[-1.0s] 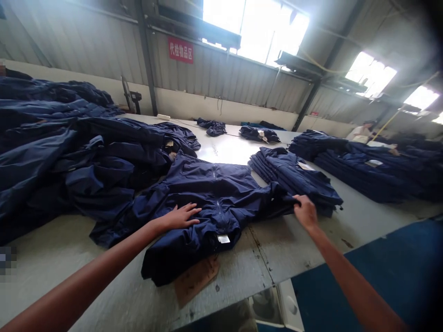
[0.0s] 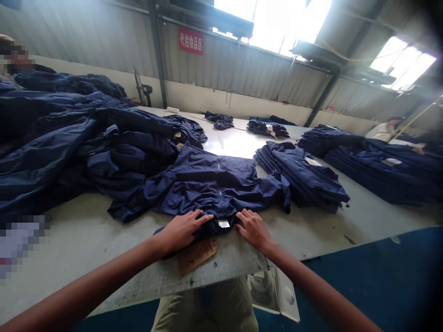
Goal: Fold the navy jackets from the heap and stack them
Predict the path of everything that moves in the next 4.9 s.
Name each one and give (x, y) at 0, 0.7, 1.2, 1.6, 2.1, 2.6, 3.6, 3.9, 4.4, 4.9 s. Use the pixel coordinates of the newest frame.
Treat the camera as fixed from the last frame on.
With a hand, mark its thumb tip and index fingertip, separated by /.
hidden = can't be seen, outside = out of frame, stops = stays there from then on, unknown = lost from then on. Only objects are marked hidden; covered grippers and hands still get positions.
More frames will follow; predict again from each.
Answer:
navy hooded jacket: (216, 189) (211, 195) (216, 195) (218, 197) (219, 197) (216, 195) (213, 199) (211, 198) (217, 188) (214, 188)
left hand: (197, 235)/(214, 216) (179, 232)/(193, 224) (194, 250)/(204, 244) (195, 245)/(196, 243) (175, 249)/(179, 249) (187, 200)/(187, 190) (192, 168)/(191, 163) (186, 161)/(186, 157) (213, 166)/(214, 159) (262, 198)/(258, 189)
right hand: (236, 225)/(231, 220) (234, 237)/(220, 228) (238, 258)/(230, 253) (239, 252)/(237, 253) (278, 280)/(263, 269) (248, 205)/(246, 195) (232, 165)/(235, 163) (230, 159)/(232, 157) (257, 166)/(261, 159) (291, 192)/(288, 187)

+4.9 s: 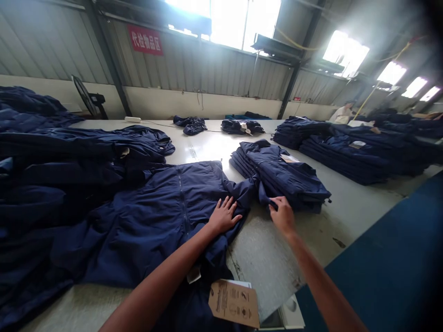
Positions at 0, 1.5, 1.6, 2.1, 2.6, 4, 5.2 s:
navy hooded jacket: (181, 217) (183, 216) (182, 217) (179, 215) (184, 217) (177, 230) (184, 224)
left hand: (242, 216)/(237, 203) (242, 214)/(238, 199) (241, 208)/(236, 195) (235, 199)/(232, 195) (147, 189)/(138, 176) (115, 241)/(129, 226) (62, 233)/(66, 235)
right hand: (272, 203)/(269, 197) (302, 147)/(306, 146) (287, 148)/(290, 147) (258, 187)/(253, 186) (246, 202)/(242, 195) (196, 205)/(195, 191) (147, 213)/(146, 208)

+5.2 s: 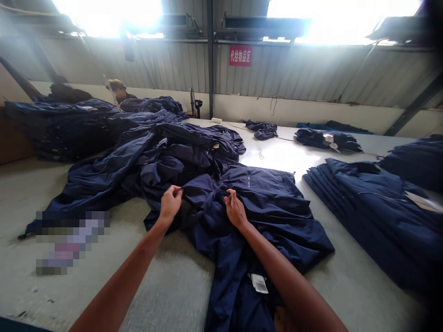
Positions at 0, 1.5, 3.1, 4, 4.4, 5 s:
navy hooded jacket: (253, 221) (255, 221) (252, 228) (252, 221) (251, 211) (254, 218)
left hand: (182, 190)/(182, 191) (206, 208)/(213, 203) (192, 231)/(202, 227) (231, 216)/(236, 206) (230, 207)/(235, 199) (219, 308)/(239, 301)
right hand: (226, 198)/(225, 193) (213, 214)/(215, 198) (299, 229)/(303, 236) (279, 221)/(275, 209) (277, 212)/(275, 202) (302, 297)/(284, 284)

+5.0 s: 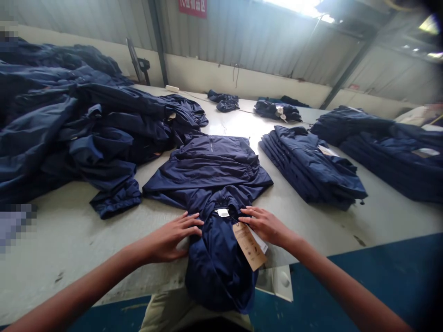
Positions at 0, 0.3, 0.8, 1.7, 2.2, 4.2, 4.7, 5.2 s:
navy hooded jacket: (213, 180) (213, 182) (215, 190) (216, 170) (218, 182) (217, 178) (219, 205) (216, 211)
left hand: (187, 251)/(203, 241) (185, 258)/(209, 242) (193, 250)/(197, 259) (207, 154)/(206, 147) (205, 169)/(205, 161) (209, 151)/(210, 146) (209, 173)/(209, 163) (212, 153)/(210, 149)
right hand: (250, 225)/(238, 221) (253, 241)/(240, 223) (252, 249)/(243, 256) (232, 158)/(231, 152) (233, 168)/(232, 162) unknown

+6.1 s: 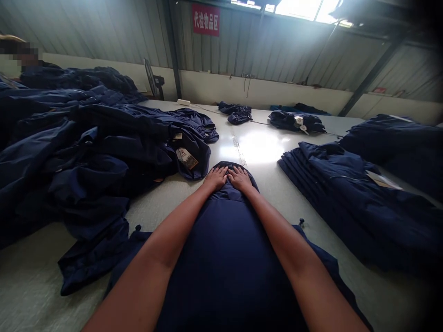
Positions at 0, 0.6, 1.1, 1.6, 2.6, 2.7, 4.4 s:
navy hooded jacket: (227, 258) (226, 268) (232, 262) (226, 262) (232, 222) (231, 211) (238, 224)
left hand: (227, 176)/(227, 167) (227, 173)/(227, 165) (223, 229)/(227, 216) (201, 270)/(208, 250) (173, 169)/(180, 161) (176, 159)/(183, 150) (237, 159)/(239, 149)
right hand: (228, 175)/(228, 169) (229, 172)/(228, 166) (245, 208)/(241, 199) (254, 241)/(249, 226) (295, 172)/(293, 169) (294, 161)/(294, 159) (249, 163)/(244, 157)

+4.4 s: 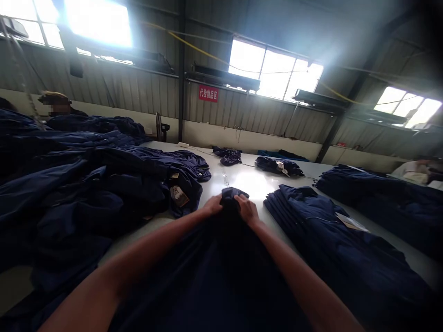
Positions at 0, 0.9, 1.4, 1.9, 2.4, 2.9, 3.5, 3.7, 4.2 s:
navy hooded jacket: (225, 272) (217, 240) (217, 231) (215, 228) (216, 233) (214, 237) (214, 242) (215, 243) (212, 238)
left hand: (226, 199)/(228, 190) (173, 286)/(179, 265) (175, 228)/(179, 223) (187, 263)/(191, 244) (189, 262)/(191, 237) (186, 256)/(186, 251) (192, 276)/(196, 249) (191, 276)/(196, 255) (182, 252)/(185, 245)
right hand: (237, 203)/(232, 197) (246, 283)/(242, 268) (260, 233)/(254, 227) (234, 262)/(235, 250) (237, 260)/(234, 247) (235, 270)/(235, 251) (244, 260)/(242, 245) (237, 268)/(238, 251) (252, 268)/(240, 248)

